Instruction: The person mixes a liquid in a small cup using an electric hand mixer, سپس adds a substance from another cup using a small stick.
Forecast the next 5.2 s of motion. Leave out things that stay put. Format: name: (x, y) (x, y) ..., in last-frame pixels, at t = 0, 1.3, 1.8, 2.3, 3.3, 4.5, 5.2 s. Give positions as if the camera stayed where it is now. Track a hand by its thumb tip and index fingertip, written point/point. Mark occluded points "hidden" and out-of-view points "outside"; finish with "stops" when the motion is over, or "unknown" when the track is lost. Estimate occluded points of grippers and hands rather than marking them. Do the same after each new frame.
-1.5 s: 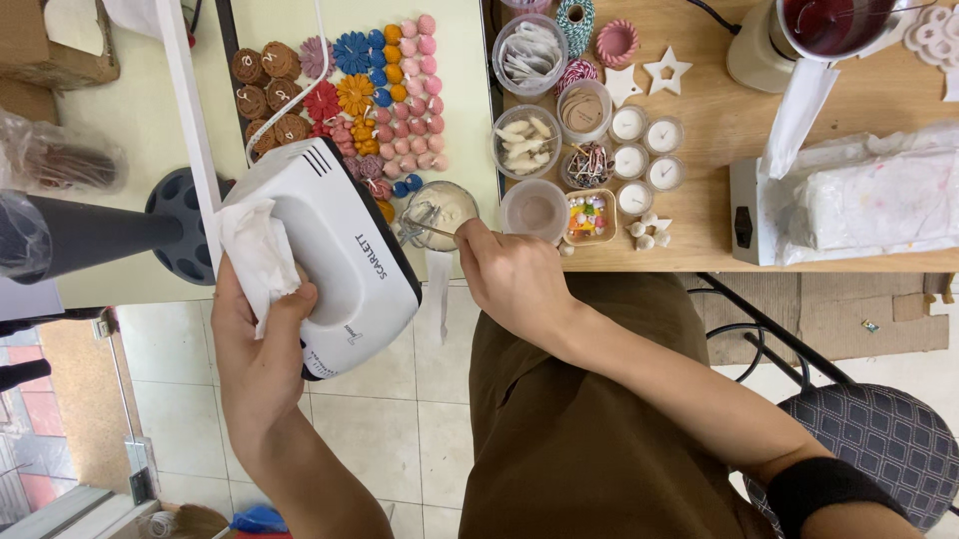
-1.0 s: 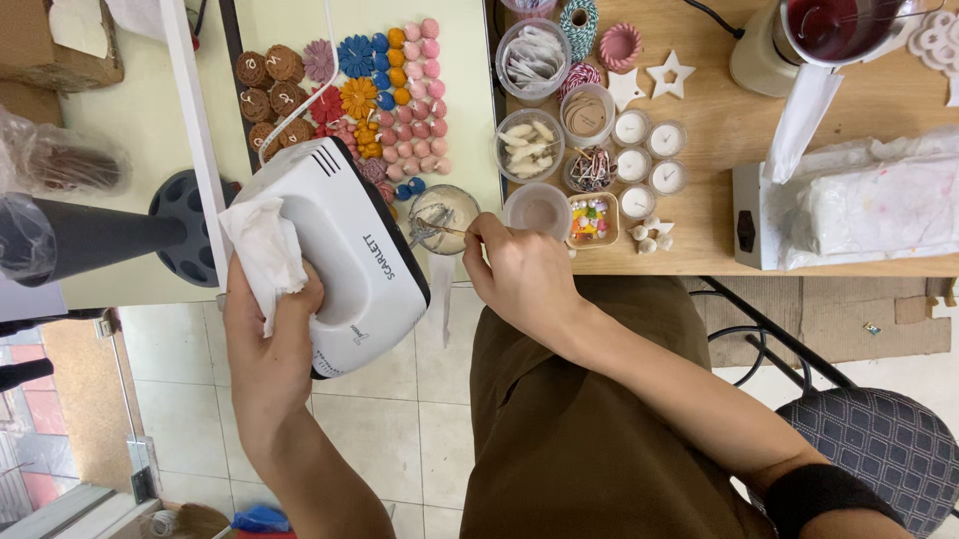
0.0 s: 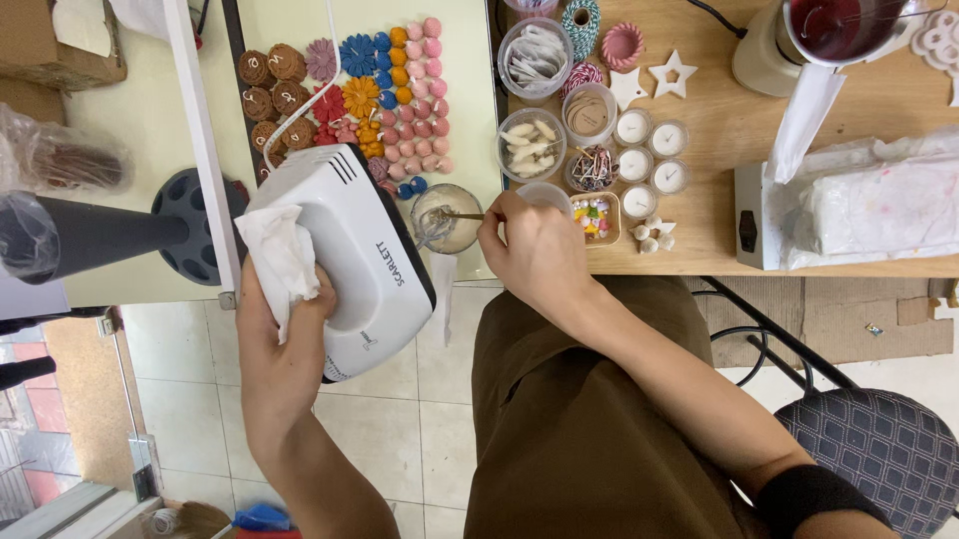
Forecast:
white electric hand mixer: (343, 262) (339, 263) (323, 246) (325, 255) (338, 266) (340, 241) (337, 229)
thin gold stirring stick: (466, 216) (465, 219) (506, 219) (461, 243) (470, 235) (461, 223) (455, 206)
crumpled white tissue: (279, 260) (270, 261) (238, 234) (254, 252) (264, 261) (261, 217) (258, 209)
left hand: (318, 289)/(304, 244) (310, 284)/(295, 240) (285, 265)/(275, 232) (294, 275)/(276, 233) (300, 284)/(289, 241) (302, 255)/(294, 213) (299, 243)/(282, 197)
right hand: (490, 215)/(501, 218) (489, 247)/(498, 244) (530, 241)/(541, 236) (515, 268)/(499, 252) (522, 265)/(501, 243) (484, 218)/(491, 219) (478, 197)/(490, 202)

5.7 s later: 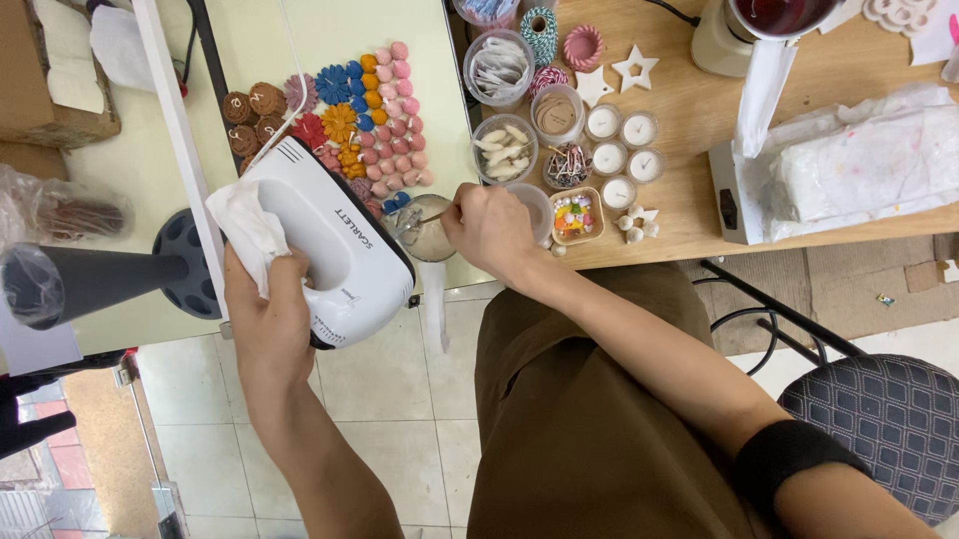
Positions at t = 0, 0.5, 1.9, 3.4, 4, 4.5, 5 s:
white electric hand mixer: (325, 243) (321, 246) (284, 261) (305, 269) (295, 268) stops
thin gold stirring stick: (432, 219) (435, 221) (460, 242) (448, 236) (473, 233) (484, 219) (500, 217)
crumpled white tissue: (249, 228) (243, 234) (185, 257) (212, 269) (203, 272) stops
left hand: (291, 258)/(272, 216) (285, 263)/(268, 217) (217, 270)/(227, 248) (251, 279)/(258, 261) (246, 281)/(249, 266) (248, 283)/(247, 275) (248, 283)/(247, 275)
right hand: (451, 208)/(463, 215) (457, 212)/(467, 215) (491, 259)/(499, 254) (489, 265)/(468, 242) (502, 247)/(507, 248) (506, 220)/(512, 223) (519, 213)/(530, 214)

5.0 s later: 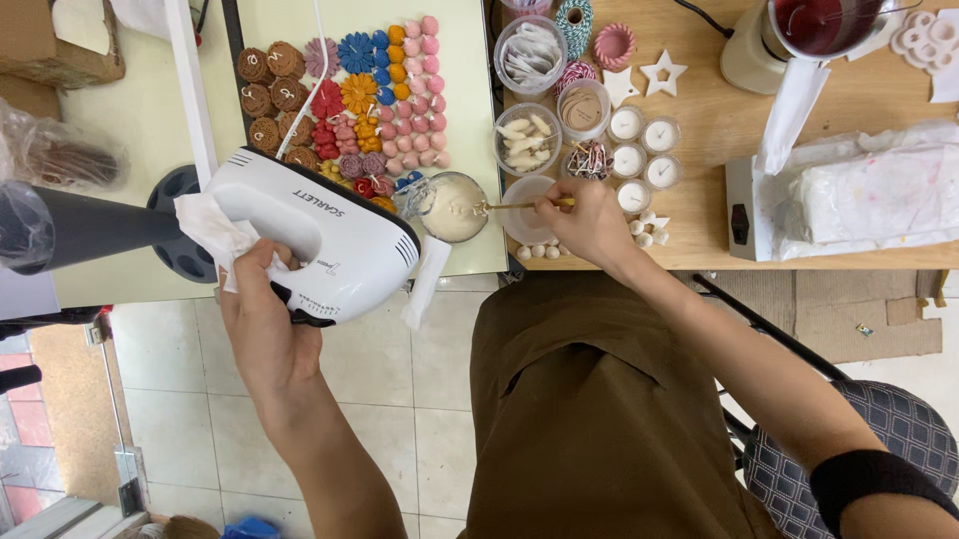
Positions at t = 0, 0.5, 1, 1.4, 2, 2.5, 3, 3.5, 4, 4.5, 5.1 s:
white electric hand mixer: (312, 237) (311, 238) (304, 244) (307, 254) (312, 258) (315, 258) (311, 261) (313, 260) (304, 269) (319, 268) (314, 261)
thin gold stirring stick: (518, 205) (512, 191) (496, 217) (488, 216) (480, 211) (482, 209) (478, 210) (486, 218) (489, 213) (478, 223) (489, 230)
crumpled white tissue: (217, 231) (216, 233) (204, 235) (201, 250) (208, 257) (210, 258) (205, 264) (209, 267) (202, 274) (220, 274) (214, 267)
left hand: (263, 245)/(262, 237) (258, 247)/(260, 235) (234, 247)/(245, 225) (234, 264)/(243, 239) (243, 272)/(260, 252) (251, 276)/(267, 260) (251, 280)/(271, 280) (253, 283)/(272, 284) (241, 287)/(258, 289) (259, 288)/(277, 289) (254, 283)/(269, 280)
right hand: (539, 203)/(548, 205) (545, 191)/(545, 198) (535, 238)/(536, 228) (530, 225)/(521, 234) (510, 219)/(509, 226) (511, 220)/(515, 224) (507, 227)/(504, 233) (514, 239)/(511, 245) (520, 238)/(523, 234) (521, 253)/(506, 236) (523, 258)/(525, 248)

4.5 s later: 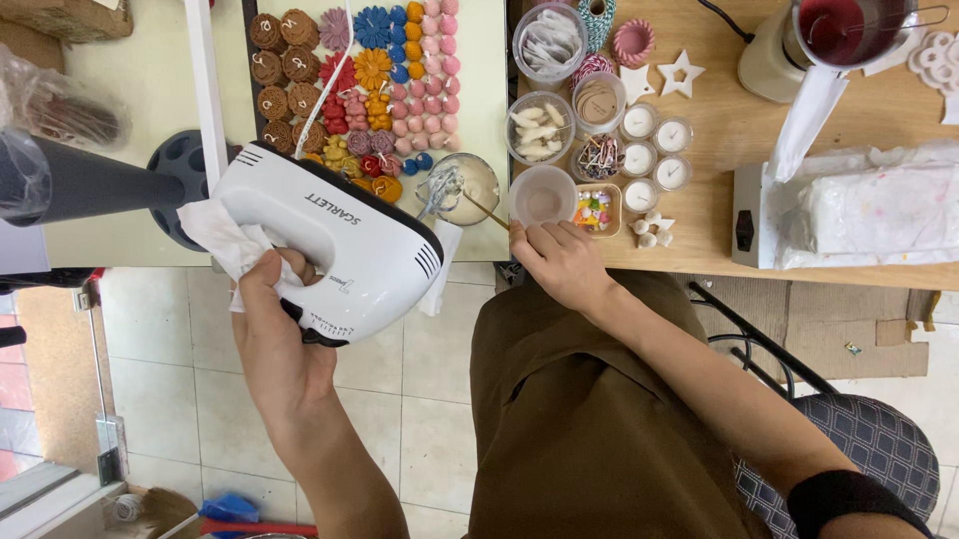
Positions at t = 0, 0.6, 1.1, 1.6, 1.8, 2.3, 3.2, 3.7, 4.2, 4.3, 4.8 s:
white electric hand mixer: (328, 243) (323, 236) (333, 241) (335, 236) (334, 237) (327, 236) (294, 269) (288, 294) (330, 319) (338, 326) (357, 337)
thin gold stirring stick: (489, 211) (498, 219) (497, 192) (496, 197) (495, 197) (487, 205) (515, 185) (539, 177) (517, 203) stops
crumpled white tissue: (228, 241) (221, 234) (236, 233) (238, 230) (237, 231) (229, 234) (202, 265) (223, 318) (294, 395) (305, 398) (307, 407)
left hand: (267, 259)/(285, 261) (261, 253)/(277, 252) (272, 256)/(291, 255) (274, 249)/(287, 247) (275, 251)/(288, 247) (265, 250)/(284, 248) (237, 299)/(238, 267) (278, 330)/(253, 296) (330, 377)/(322, 347) (334, 381)/(326, 351) (346, 392)/(338, 359)
right hand: (529, 244)/(515, 226) (531, 249)/(533, 240) (526, 214)/(533, 212) (524, 219)/(531, 215) (521, 223)/(525, 217) (519, 227)/(524, 221) (547, 205)/(552, 204) (577, 197)/(580, 195) (554, 207)/(553, 212) (555, 208)/(552, 215) (553, 215)/(547, 221)

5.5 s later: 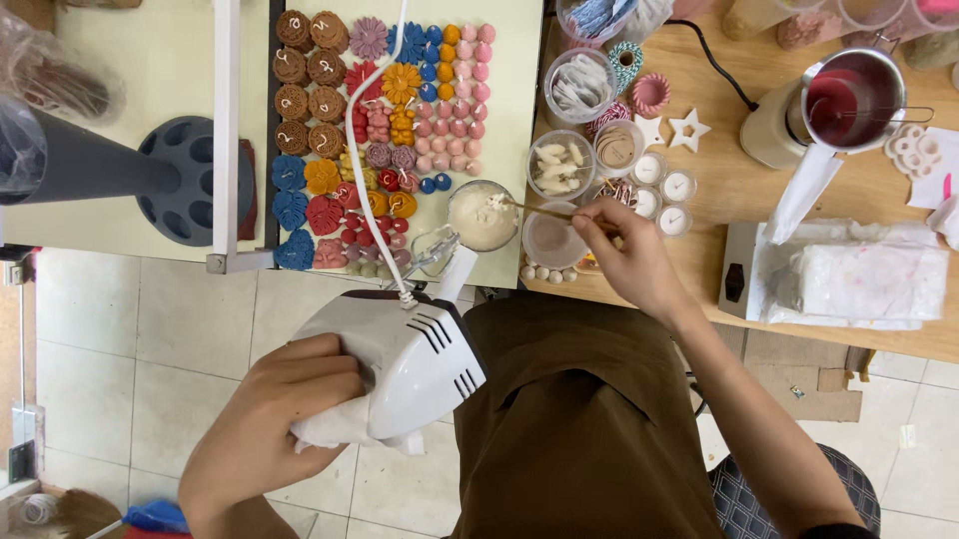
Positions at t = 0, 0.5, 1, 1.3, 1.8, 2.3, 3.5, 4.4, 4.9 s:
white electric hand mixer: (397, 364) (419, 360) (431, 357) (441, 352) (440, 346) (435, 374) (434, 371) (438, 374) (436, 364)
thin gold stirring stick: (545, 211) (512, 226) (514, 237) (515, 236) (515, 227) (519, 213) (496, 234) (496, 234) (563, 215)
crumpled white tissue: (352, 425) (386, 425) (401, 420) (418, 415) (430, 409) (494, 449) (496, 442) (500, 445) (470, 426)
left hand: (350, 436)/(353, 403) (370, 433)/(377, 402) (386, 429)/(391, 399) (390, 431)/(416, 387) (397, 429)/(434, 382) (452, 443)/(472, 421) (457, 433)/(465, 419) (460, 436)/(468, 424) (422, 434)/(447, 406)
right hand: (578, 223)/(578, 223) (547, 244)/(539, 253) (542, 254)/(530, 263) (541, 250)/(530, 263) (557, 247)/(542, 256) (562, 218)/(548, 230) (543, 236)/(534, 245) (538, 237)/(530, 247) (585, 230)/(582, 233)

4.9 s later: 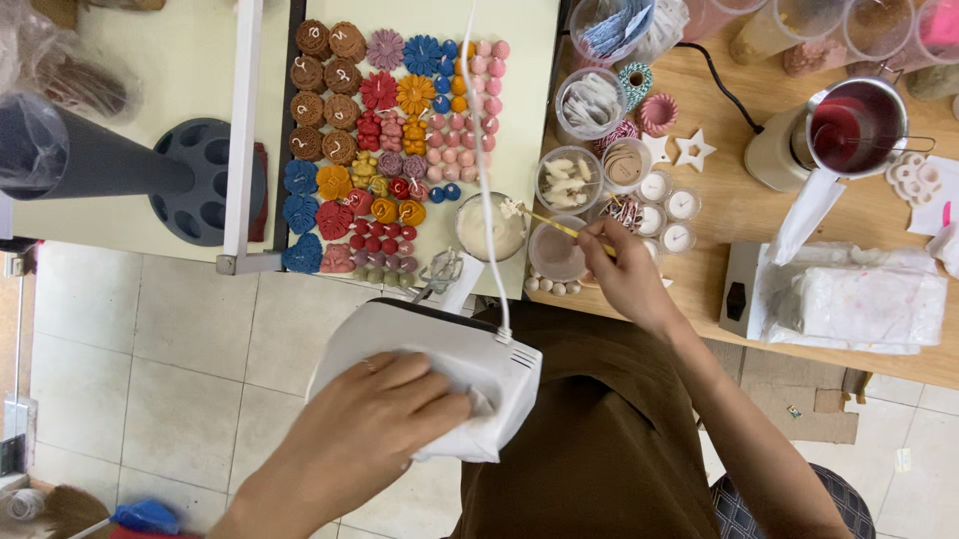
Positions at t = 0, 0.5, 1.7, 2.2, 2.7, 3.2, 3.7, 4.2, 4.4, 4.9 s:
white electric hand mixer: (435, 371) (293, 337) (307, 323) (314, 323) (319, 320) (312, 315) (331, 314) (332, 317) (332, 317) (322, 312)
thin gold stirring stick: (559, 226) (535, 261) (531, 259) (532, 257) (539, 244) (551, 224) (532, 241) (511, 233) (507, 246) (556, 233)
crumpled white tissue: (468, 434) (256, 429) (259, 381) (267, 372) (258, 347) (229, 332) (265, 347) (279, 358) (278, 358) (245, 335)
left hand: (419, 441)/(445, 414) (291, 395)/(267, 358) (306, 363)/(291, 348) (316, 362)/(294, 339) (309, 355)/(282, 311) (293, 349)/(275, 313) (320, 359)/(293, 319) (331, 360)/(304, 322) (333, 358)/(306, 321) (302, 348)/(275, 306)
right hand: (581, 242)/(577, 244) (561, 287)/(554, 271) (558, 282)/(549, 264) (558, 281)/(551, 268) (570, 267)/(544, 283) (593, 257)/(588, 237) (608, 279)/(568, 245) (583, 272)/(543, 238) (570, 279)/(538, 249) (595, 255)/(579, 245)

